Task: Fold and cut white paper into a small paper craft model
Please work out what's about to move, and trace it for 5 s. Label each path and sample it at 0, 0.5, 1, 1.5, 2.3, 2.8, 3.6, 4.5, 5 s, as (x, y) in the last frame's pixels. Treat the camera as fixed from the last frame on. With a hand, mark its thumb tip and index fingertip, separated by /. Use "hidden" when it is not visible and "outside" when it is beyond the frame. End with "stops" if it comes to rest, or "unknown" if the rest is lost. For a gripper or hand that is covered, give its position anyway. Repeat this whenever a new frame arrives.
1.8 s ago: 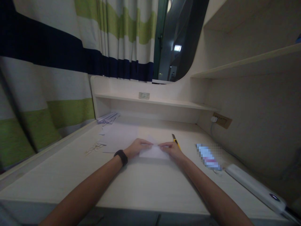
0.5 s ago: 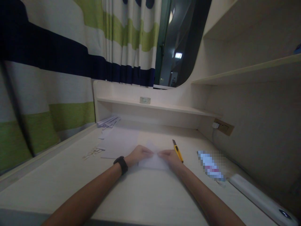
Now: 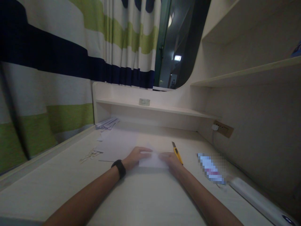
left hand: (151, 156)/(153, 152) (152, 157)/(153, 158) (151, 158)/(154, 156) (153, 159)/(155, 157) (152, 159)/(153, 155) (151, 159)/(152, 156) (152, 158)/(154, 155) (152, 160)/(153, 158) (154, 160)/(153, 161)

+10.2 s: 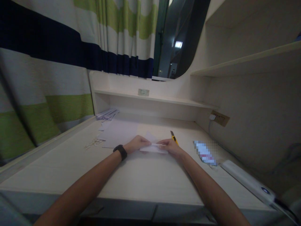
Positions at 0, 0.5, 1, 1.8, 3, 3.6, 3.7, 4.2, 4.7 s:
left hand: (152, 144)/(150, 149) (153, 145)/(150, 150) (152, 145)/(150, 152) (151, 144)/(150, 145) (153, 143)/(153, 145) (152, 146)/(151, 145) (152, 146)/(151, 145) (152, 145)/(151, 146) (151, 145)/(153, 143)
right hand: (159, 148)/(156, 145) (158, 147)/(157, 148) (159, 149)/(158, 152) (160, 145)/(157, 144) (158, 147)/(157, 144) (157, 148)/(157, 145) (157, 148)/(156, 146) (157, 146)/(156, 146) (159, 145)/(157, 143)

